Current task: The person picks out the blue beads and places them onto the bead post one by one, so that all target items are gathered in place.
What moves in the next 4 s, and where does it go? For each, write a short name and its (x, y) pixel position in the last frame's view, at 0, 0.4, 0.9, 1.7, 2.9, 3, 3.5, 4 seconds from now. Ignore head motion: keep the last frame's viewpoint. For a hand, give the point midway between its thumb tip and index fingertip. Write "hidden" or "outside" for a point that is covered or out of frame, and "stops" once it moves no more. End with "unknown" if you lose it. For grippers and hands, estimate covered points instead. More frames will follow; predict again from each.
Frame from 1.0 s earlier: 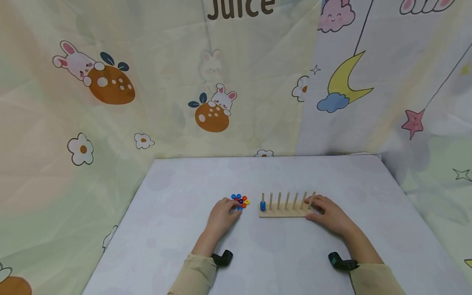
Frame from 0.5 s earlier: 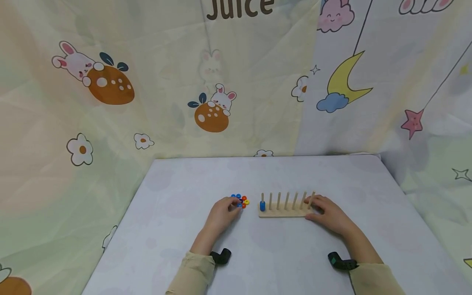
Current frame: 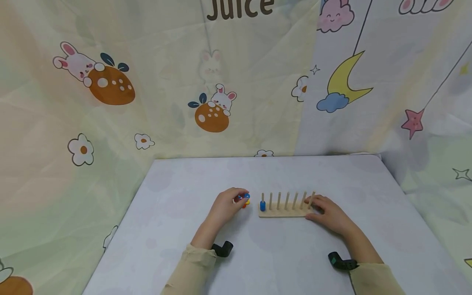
blue bead: (247, 197) (258, 192) (262, 192) (263, 200) stops
left hand: (250, 198) (261, 193) (266, 195) (266, 201) (244, 194) (239, 194) (235, 197) (236, 197)

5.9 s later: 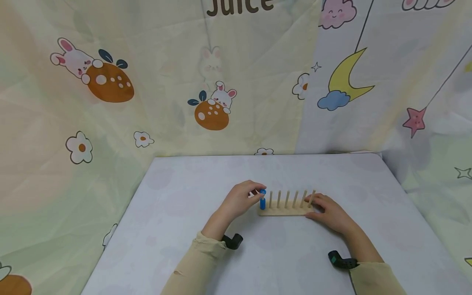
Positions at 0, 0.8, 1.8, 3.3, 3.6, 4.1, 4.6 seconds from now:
blue bead: (239, 195) (239, 195) (239, 195) (238, 194) (240, 190) (254, 187) (263, 190)
left hand: (267, 193) (266, 200) (236, 194) (240, 195) (243, 192) (257, 191) (265, 193)

